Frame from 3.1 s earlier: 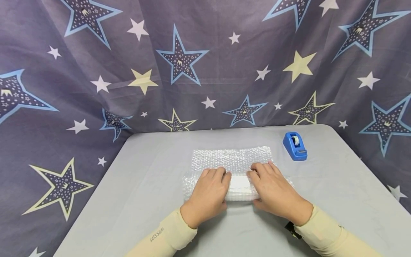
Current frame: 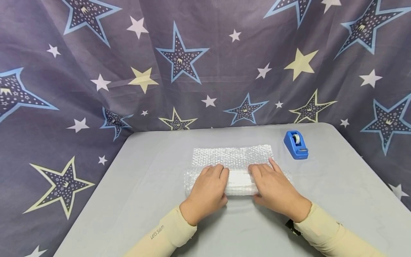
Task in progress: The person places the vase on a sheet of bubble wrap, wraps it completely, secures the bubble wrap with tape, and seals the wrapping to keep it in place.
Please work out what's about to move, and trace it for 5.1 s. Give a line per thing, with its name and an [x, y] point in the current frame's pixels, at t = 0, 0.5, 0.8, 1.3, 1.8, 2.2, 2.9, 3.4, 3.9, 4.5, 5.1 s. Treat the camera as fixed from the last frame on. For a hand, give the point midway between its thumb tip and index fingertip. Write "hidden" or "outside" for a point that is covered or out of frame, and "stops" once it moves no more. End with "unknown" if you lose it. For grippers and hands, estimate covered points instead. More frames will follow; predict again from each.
white vase wrapped in bubble wrap: [239, 180] [239, 180] [239, 180] [239, 179] [239, 178] [239, 177] [239, 178] [241, 187] stops
right hand: [246, 182] [247, 182] [247, 182] [247, 181] [246, 181] [247, 179] [248, 179] [251, 189] stops

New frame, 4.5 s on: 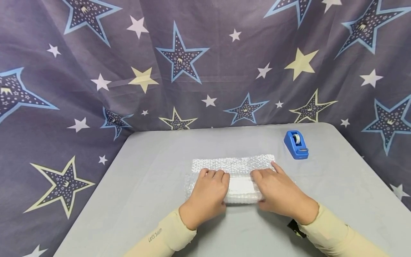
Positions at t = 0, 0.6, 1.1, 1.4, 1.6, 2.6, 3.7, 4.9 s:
left hand: [216, 189] [217, 189] [217, 186] [218, 185] [217, 186] [216, 185] [215, 185] [216, 180]
right hand: [252, 190] [250, 187] [250, 185] [250, 185] [250, 185] [251, 184] [251, 181] [252, 180]

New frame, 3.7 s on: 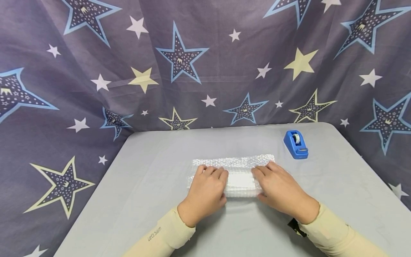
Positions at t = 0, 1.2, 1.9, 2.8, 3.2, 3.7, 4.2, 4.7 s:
left hand: [215, 184] [216, 180] [217, 177] [216, 176] [217, 176] [216, 174] [214, 174] [215, 183]

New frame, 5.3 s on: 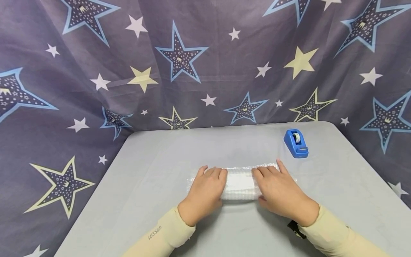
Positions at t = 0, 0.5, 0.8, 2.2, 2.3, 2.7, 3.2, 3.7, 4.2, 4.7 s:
left hand: [215, 186] [215, 183] [216, 182] [214, 183] [214, 183] [214, 181] [215, 180] [215, 177] stops

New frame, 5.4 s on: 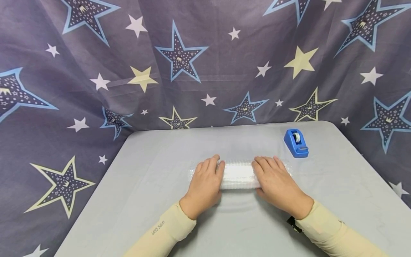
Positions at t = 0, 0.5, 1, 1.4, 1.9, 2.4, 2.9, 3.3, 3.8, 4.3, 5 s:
white vase wrapped in bubble wrap: [240, 175] [239, 174] [240, 174] [239, 174] [240, 179] [240, 185] stops
left hand: [214, 172] [215, 168] [214, 167] [214, 167] [212, 177] [212, 188] [213, 185] [215, 183] stops
right hand: [250, 176] [250, 175] [250, 174] [250, 175] [252, 180] [253, 185] [252, 182] [250, 180] [249, 180] [249, 179] [249, 182]

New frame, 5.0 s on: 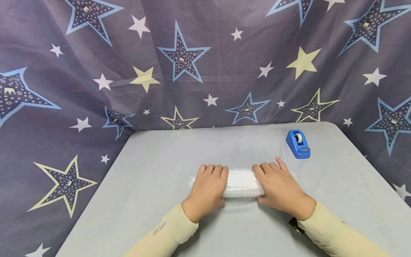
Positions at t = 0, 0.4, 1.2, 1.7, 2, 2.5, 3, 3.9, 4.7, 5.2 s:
left hand: [217, 183] [216, 190] [216, 187] [216, 185] [216, 185] [215, 183] [217, 177] [217, 175] stops
right hand: [251, 183] [253, 188] [253, 185] [251, 184] [251, 183] [252, 184] [250, 181] [250, 179] [249, 174] [250, 175]

